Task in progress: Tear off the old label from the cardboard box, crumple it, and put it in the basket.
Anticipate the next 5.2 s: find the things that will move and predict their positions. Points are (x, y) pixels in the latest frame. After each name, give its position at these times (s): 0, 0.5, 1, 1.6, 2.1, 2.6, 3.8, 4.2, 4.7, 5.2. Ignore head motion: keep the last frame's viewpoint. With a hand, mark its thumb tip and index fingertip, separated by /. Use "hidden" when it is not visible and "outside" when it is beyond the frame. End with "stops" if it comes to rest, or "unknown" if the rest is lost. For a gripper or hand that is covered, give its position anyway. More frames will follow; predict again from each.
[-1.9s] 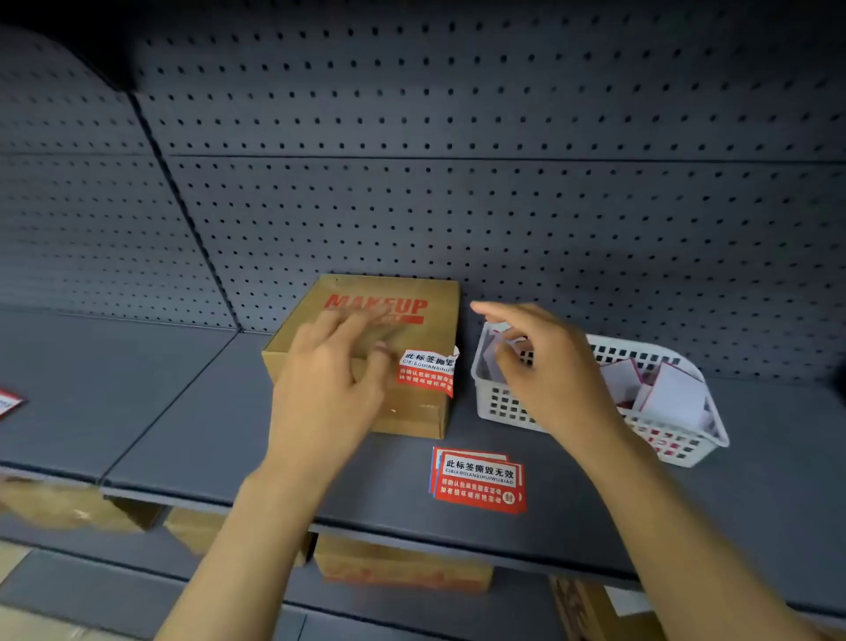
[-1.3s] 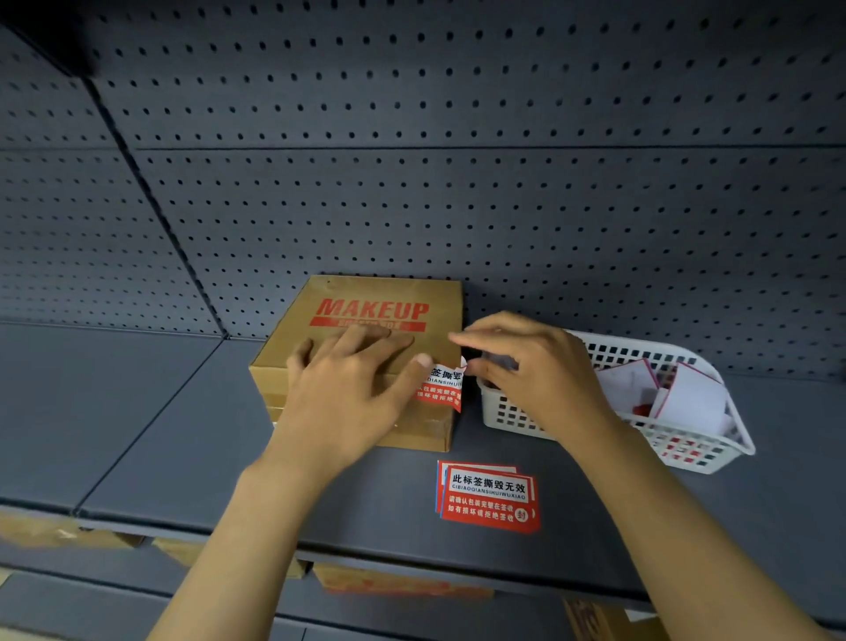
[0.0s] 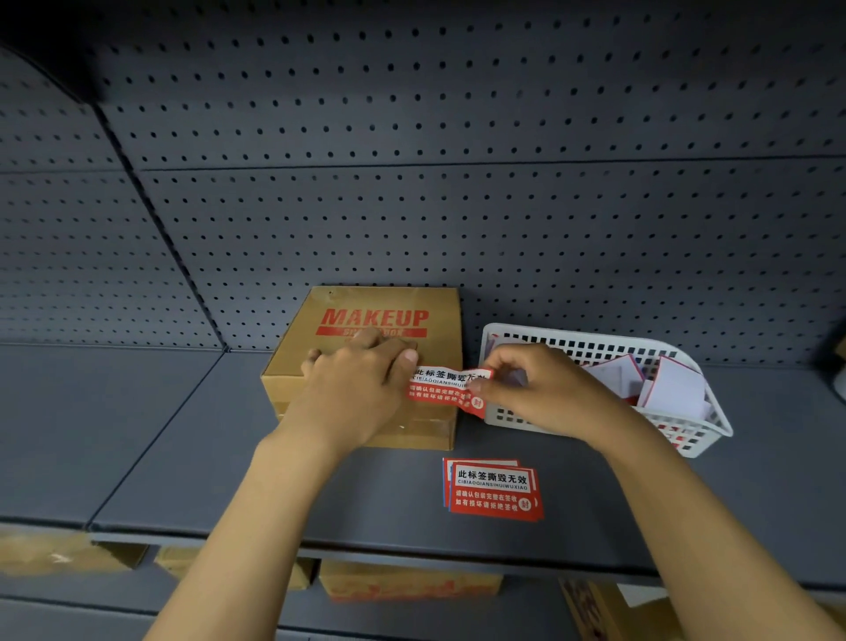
worn red and white label: (447, 390) (444, 386) (442, 387) (415, 390) (435, 395) (431, 386) (437, 398) (438, 397) (406, 375) (419, 360)
left hand: (409, 347)/(414, 349) (408, 346)/(411, 355) (407, 349)/(408, 353) (403, 350)/(407, 351) (394, 360)/(409, 339) (392, 360)/(410, 337) (398, 363)/(411, 341) (399, 362)/(410, 341) (397, 362)/(413, 347) (402, 362)/(425, 365)
right hand: (468, 383)/(481, 392) (475, 385)/(486, 387) (456, 394)/(469, 384) (426, 389)/(454, 418) (485, 380)/(521, 354) (433, 391)/(431, 422) (459, 365)/(461, 391) (453, 363)/(462, 386) (433, 326)/(447, 355) (395, 371)/(423, 341)

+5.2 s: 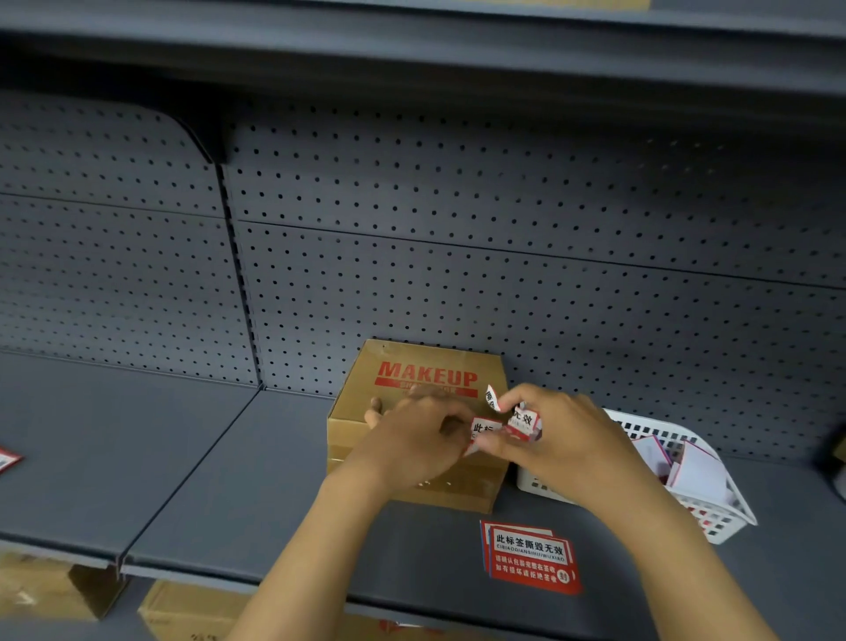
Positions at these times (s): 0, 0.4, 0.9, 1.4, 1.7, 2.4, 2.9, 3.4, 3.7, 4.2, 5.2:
worn red and white label: (506, 423) (521, 413) (500, 436) (569, 395) (653, 417) (694, 398) (673, 413) (656, 453) (643, 454) (655, 456) (654, 463)
left hand: (469, 421)/(486, 426) (478, 412)/(493, 428) (462, 423)/(496, 417) (550, 403)/(549, 351) (610, 414)/(613, 392) (666, 405)/(663, 396) (649, 424)/(650, 393) (598, 432)/(603, 446) (615, 453)/(609, 441) (617, 445)/(651, 443) (589, 439)/(620, 449)
right hand: (474, 430)/(491, 404) (516, 419)/(515, 401) (476, 450)/(492, 435) (542, 414)/(551, 392) (606, 432)/(610, 400) (688, 415)/(677, 398) (662, 429)/(677, 418) (660, 436)/(657, 434) (651, 448)/(642, 434) (651, 441)/(644, 440) (660, 468)/(658, 470)

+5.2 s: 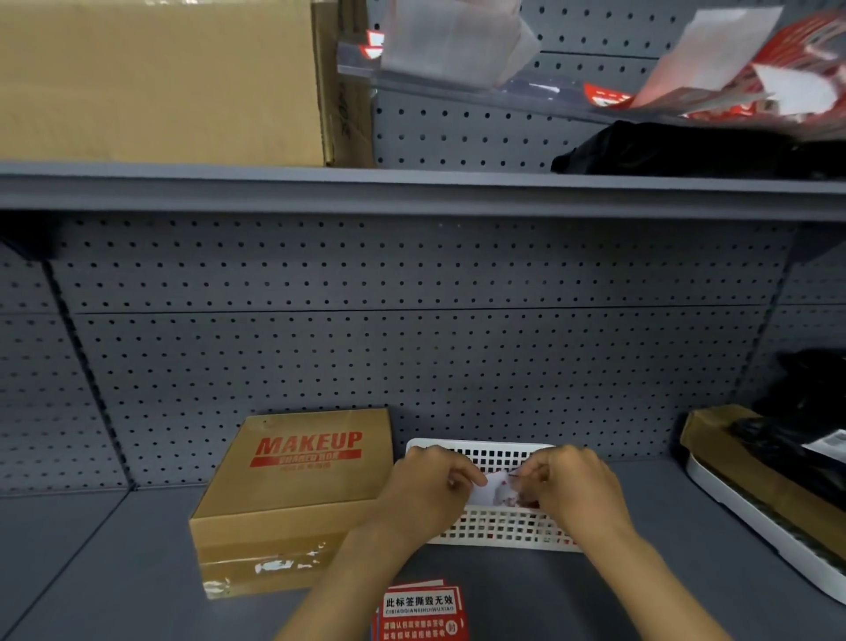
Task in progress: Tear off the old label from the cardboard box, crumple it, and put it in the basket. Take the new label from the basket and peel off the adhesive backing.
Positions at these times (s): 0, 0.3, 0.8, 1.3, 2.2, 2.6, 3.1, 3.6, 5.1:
fresh red and white label: (422, 615) (422, 615) (422, 615) (422, 615) (435, 609) (438, 605) (444, 572) (437, 471) (417, 470)
left hand: (456, 479)/(485, 483) (454, 473)/(483, 478) (422, 414)/(431, 389) (383, 558)/(403, 538) (411, 626)/(405, 570) (411, 621)/(409, 575) (410, 580)/(408, 538) (403, 504)/(410, 498) (418, 476)/(426, 473)
right hand: (524, 493)/(519, 496) (537, 481)/(510, 447) (476, 415)/(480, 370) (419, 589)/(417, 548) (431, 614)/(433, 586) (430, 612)/(434, 573) (422, 577)/(427, 572) (423, 494)/(423, 483) (430, 490)/(422, 481)

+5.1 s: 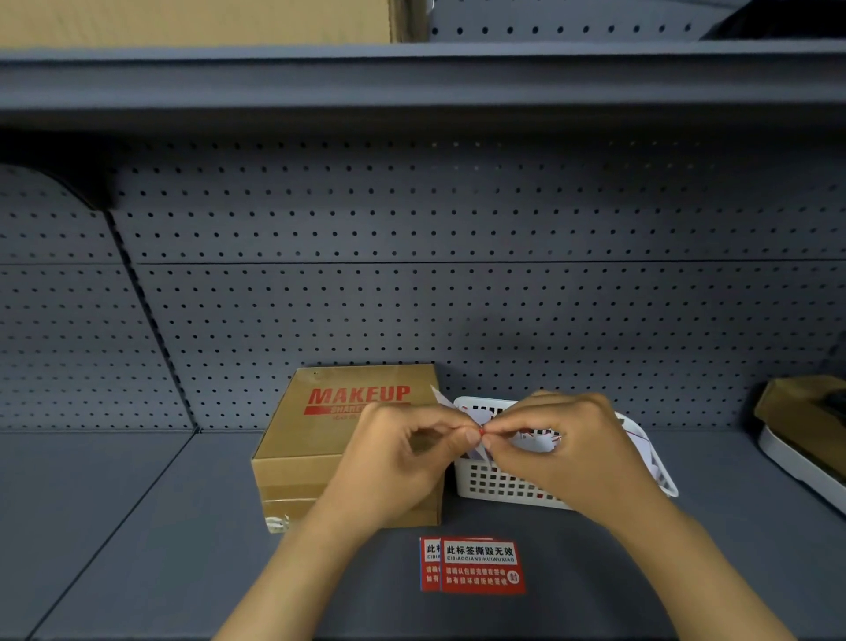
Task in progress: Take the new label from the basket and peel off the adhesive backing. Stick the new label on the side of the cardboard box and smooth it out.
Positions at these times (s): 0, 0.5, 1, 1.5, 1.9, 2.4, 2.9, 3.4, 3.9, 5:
fresh red and white label: (469, 426) (475, 439) (459, 427) (519, 389) (679, 383) (713, 405) (620, 382) (467, 424) (321, 495) (343, 499)
white label backing paper: hidden hidden hidden (461, 394) (475, 387) (473, 423) hidden hidden hidden hidden
left hand: (476, 430)/(483, 427) (470, 426)/(475, 429) (453, 426)/(462, 429) (418, 388)/(421, 406) (451, 369)/(461, 386) (557, 397)/(568, 403) (618, 419)/(617, 340) (441, 420)/(438, 371) (308, 487)/(272, 413) (329, 493)/(294, 488)
right hand: (488, 444)/(479, 435) (484, 440)/(476, 440) (478, 423)/(468, 432) (558, 377)/(544, 382) (719, 382)/(704, 384) (749, 405)/(736, 406) (645, 370)/(625, 374) (492, 420)/(509, 396) (363, 492)/(370, 500) (374, 495)/(382, 503)

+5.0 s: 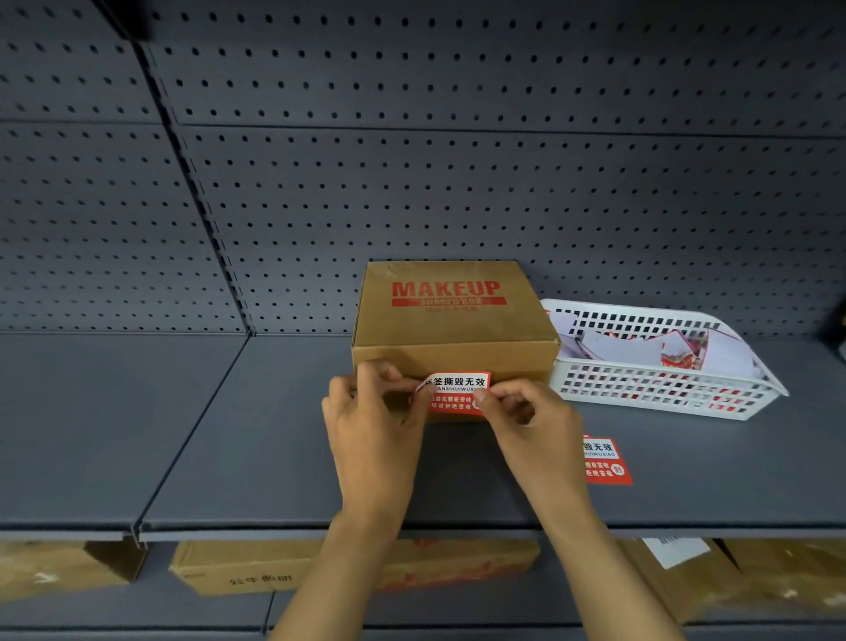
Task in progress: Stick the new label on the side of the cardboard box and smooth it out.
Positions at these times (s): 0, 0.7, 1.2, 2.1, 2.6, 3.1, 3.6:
left hand: (435, 388)/(401, 382) (419, 379)/(376, 337) (420, 377)/(405, 328) (428, 406)/(404, 328) (415, 407)/(404, 326) (425, 414)/(403, 332) (407, 418)/(404, 330)
right hand: (480, 391)/(486, 399) (478, 387)/(502, 413) (464, 374)/(495, 399) (452, 399)/(494, 422) (469, 399)/(511, 428) (440, 403)/(480, 422) (473, 403)/(509, 425)

